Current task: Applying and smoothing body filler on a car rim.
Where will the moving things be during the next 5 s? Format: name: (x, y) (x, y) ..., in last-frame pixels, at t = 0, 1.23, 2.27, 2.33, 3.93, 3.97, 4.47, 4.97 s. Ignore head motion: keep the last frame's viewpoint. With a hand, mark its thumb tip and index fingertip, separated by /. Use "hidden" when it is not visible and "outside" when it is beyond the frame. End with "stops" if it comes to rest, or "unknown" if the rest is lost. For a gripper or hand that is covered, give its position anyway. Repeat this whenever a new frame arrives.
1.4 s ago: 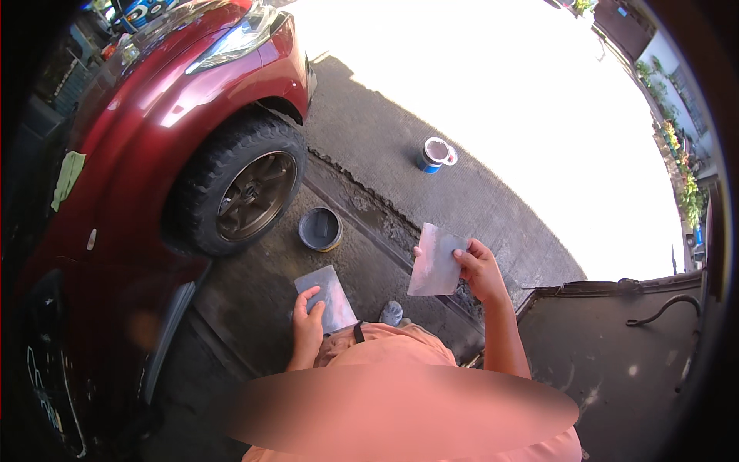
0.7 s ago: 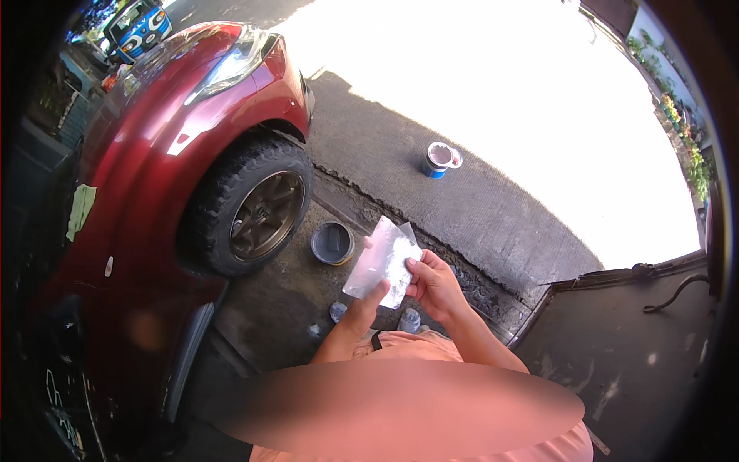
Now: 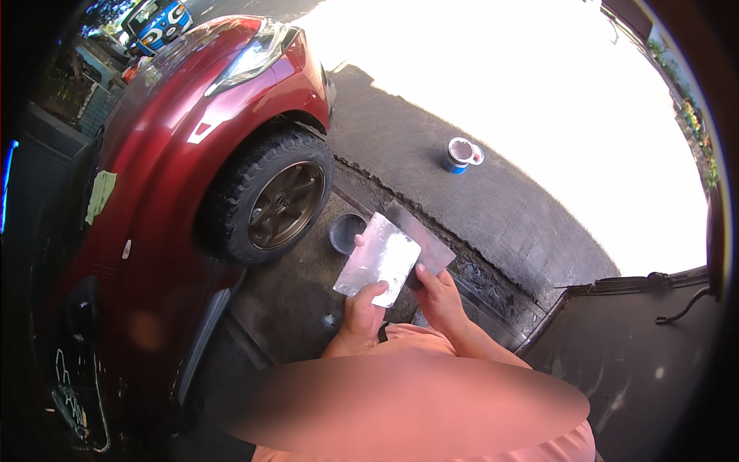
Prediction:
thin metal filler spreader: (378, 260) (302, 358) (329, 371) (329, 364) (596, 185) (596, 180) (602, 133) (578, 106)
thin metal filler spreader: (423, 239) (301, 373) (343, 339) (358, 336) (601, 201) (602, 195) (610, 137) (589, 93)
left hand: (383, 285)/(374, 250) (318, 381)/(312, 358) (330, 392)/(328, 353) (330, 390)/(327, 348) (588, 211)/(597, 180) (589, 207)/(596, 177) (606, 138)/(602, 130) (590, 112)/(571, 99)
right hand: (418, 267)/(411, 254) (321, 379)/(293, 363) (342, 352)/(340, 344) (358, 342)/(360, 337) (606, 196)/(602, 191) (606, 190)/(603, 186) (617, 133)/(613, 143) (595, 91)/(586, 93)

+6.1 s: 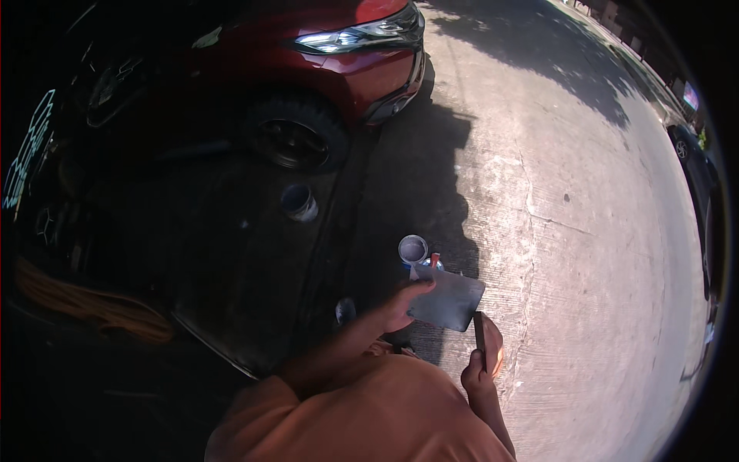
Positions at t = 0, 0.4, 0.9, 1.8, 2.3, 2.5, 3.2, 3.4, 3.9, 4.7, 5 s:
thin metal filler spreader: (446, 298) (445, 317) (509, 315) (487, 313) (520, 350) (505, 365) (501, 323) (487, 341) (481, 311) (482, 302) (479, 303)
thin metal filler spreader: (480, 340) (501, 305) (483, 360) (496, 423) (531, 378) (535, 393) (505, 348) (510, 348) (494, 334) (492, 323) (489, 325)
left hand: (434, 285)/(446, 288) (437, 326)/(438, 317) (500, 324)/(509, 314) (479, 317)/(497, 299) (503, 357)/(509, 359) (488, 364)/(504, 361) (467, 349)/(491, 330) (471, 355)/(498, 332) (468, 339)/(491, 297) (475, 337)/(497, 287) (472, 340)/(494, 287)
right hand: (486, 342)/(491, 317) (517, 294)/(526, 286) (502, 356)/(517, 351) (509, 427)/(506, 430) (514, 384)/(503, 373) (531, 403)/(533, 381) (495, 360)/(518, 344) (495, 359)/(514, 343) (493, 337)/(493, 317) (497, 325)/(496, 305) (493, 327)/(491, 307)

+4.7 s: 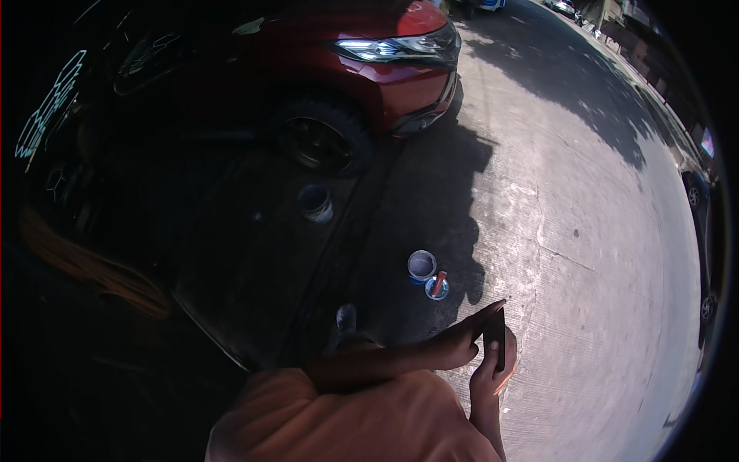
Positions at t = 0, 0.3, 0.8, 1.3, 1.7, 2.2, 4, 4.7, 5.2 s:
thin metal filler spreader: (488, 316) (485, 318) (478, 310) (461, 311) (468, 319) (473, 309) (503, 386) (428, 323) (401, 281)
thin metal filler spreader: (495, 337) (492, 339) (480, 337) (492, 335) (478, 334) (466, 336) (502, 389) (502, 345) (376, 301)
left hand: (476, 350)/(504, 304) (474, 353)/(501, 304) (472, 343)/(491, 298) (460, 305)/(457, 278) (467, 342)/(478, 309) (453, 342)/(469, 308) (436, 326)/(439, 320) (415, 341)/(427, 325) (389, 269)/(413, 287)
right hand: (500, 339)/(501, 321) (496, 341)/(496, 322) (485, 338)/(488, 321) (507, 342)/(510, 322) (473, 339)/(480, 317) (470, 336)/(476, 315) (504, 398)/(506, 398) (508, 350)/(510, 343) (381, 321)/(386, 294)

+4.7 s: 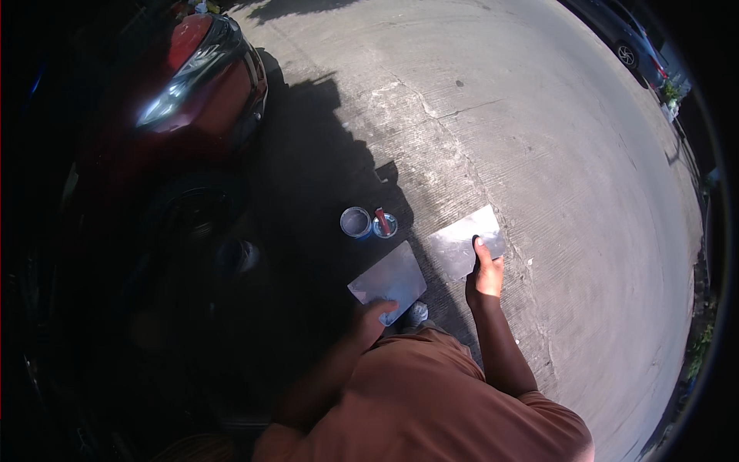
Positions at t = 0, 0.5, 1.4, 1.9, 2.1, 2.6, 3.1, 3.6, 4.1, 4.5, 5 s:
thin metal filler spreader: (388, 282) (330, 277) (327, 283) (329, 294) (339, 294) (337, 308) (335, 278) (310, 314) (327, 329) (286, 303) (344, 331)
thin metal filler spreader: (466, 243) (321, 319) (332, 320) (356, 302) (357, 287) (347, 292) (328, 316) (346, 321) (354, 243) (340, 313) (360, 318)
left hand: (391, 306)/(389, 283) (313, 275)/(342, 274) (355, 303)/(343, 277) (325, 296)/(308, 277) (355, 309)/(331, 273) (355, 315)/(334, 286) (359, 323)/(344, 286) (282, 320)/(300, 305) (323, 336)/(321, 319) (299, 325)/(295, 311) (342, 341)/(347, 338)
right hand: (474, 243)/(472, 234) (342, 329)/(321, 309) (350, 326)/(325, 304) (362, 308)/(352, 284) (360, 305)/(346, 281) (350, 310)/(330, 290) (345, 309)/(326, 292) (369, 331)/(347, 307) (348, 226)/(359, 204) (331, 296)/(332, 276) (353, 307)/(354, 299)

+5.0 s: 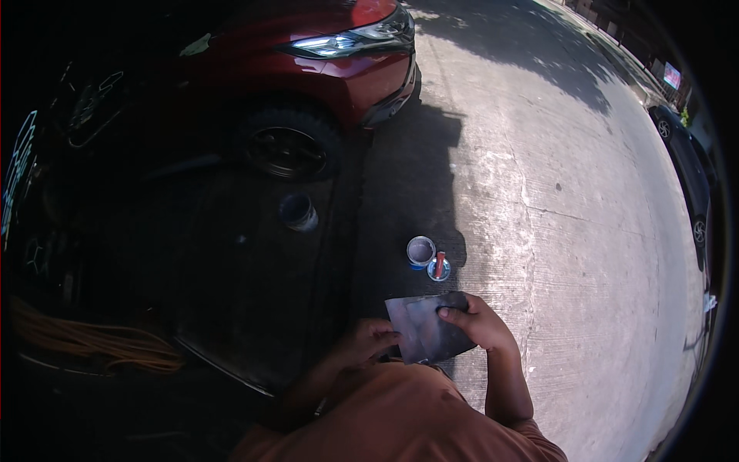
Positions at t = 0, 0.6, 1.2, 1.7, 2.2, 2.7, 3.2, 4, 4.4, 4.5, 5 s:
thin metal filler spreader: (416, 329) (433, 307) (301, 287) (224, 338) (196, 349) (164, 290) (158, 254) (163, 221) (160, 242) (152, 230) (145, 230)
thin metal filler spreader: (436, 326) (459, 310) (326, 307) (215, 351) (184, 344) (153, 276) (150, 227) (135, 229) (156, 213) (141, 227) (176, 201)
left hand: (399, 338)/(401, 338) (363, 309)/(367, 322) (333, 337)/(336, 324) (241, 352)/(241, 341) (189, 352)/(193, 338) (169, 300)/(169, 294) (152, 246)/(161, 241) (155, 235)/(163, 224) (150, 238)/(161, 237) (142, 229)/(152, 228) (143, 231)/(147, 226)
right hand: (441, 313)/(438, 308) (469, 295)/(460, 291) (343, 289)/(331, 288) (229, 354)/(216, 347) (191, 362)/(177, 348) (153, 277)/(151, 269) (149, 230)/(149, 221) (137, 237)/(134, 223) (155, 219)/(155, 205) (144, 232)/(141, 216) (175, 184)/(191, 177)

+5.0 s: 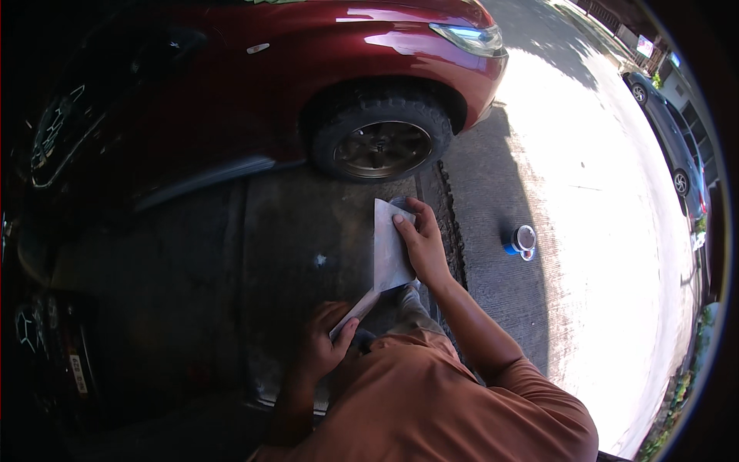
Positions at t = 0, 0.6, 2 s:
thin metal filler spreader: (354, 314) (361, 298) (383, 194)
thin metal filler spreader: (393, 245) (398, 307) (389, 200)
left hand: (353, 320)/(347, 306) (369, 329)/(372, 331) (352, 320)/(347, 317)
right hand: (397, 217)/(408, 201) (398, 291)/(393, 289) (408, 186)/(402, 186)

